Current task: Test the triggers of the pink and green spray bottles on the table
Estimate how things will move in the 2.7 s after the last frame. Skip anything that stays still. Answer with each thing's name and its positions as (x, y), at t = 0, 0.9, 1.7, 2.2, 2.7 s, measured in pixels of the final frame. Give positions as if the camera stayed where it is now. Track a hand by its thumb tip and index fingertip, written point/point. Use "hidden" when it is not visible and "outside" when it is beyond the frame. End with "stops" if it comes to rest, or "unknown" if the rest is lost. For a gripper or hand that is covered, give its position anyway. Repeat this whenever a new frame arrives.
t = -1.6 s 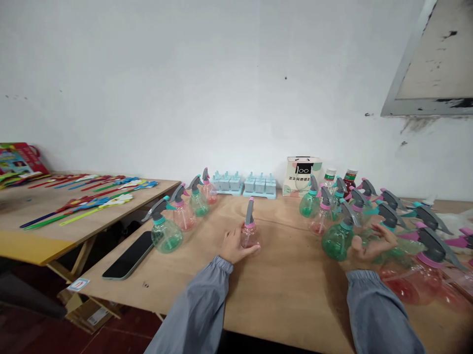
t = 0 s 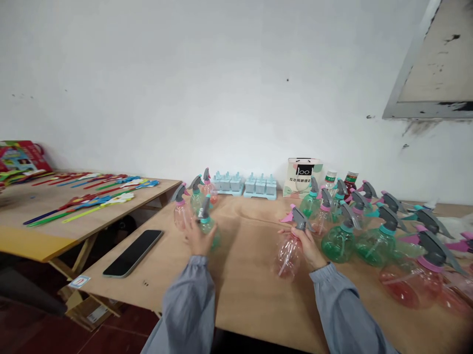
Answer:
pink spray bottle: (289, 250) (295, 263) (291, 263) stops
green spray bottle: (207, 229) (241, 235) stops
left hand: (215, 222)/(202, 217) (247, 236)/(236, 223) stops
right hand: (290, 227)/(285, 230) (296, 227)/(284, 221) (296, 226)/(289, 227) (293, 227)/(285, 224) (294, 226)/(288, 220)

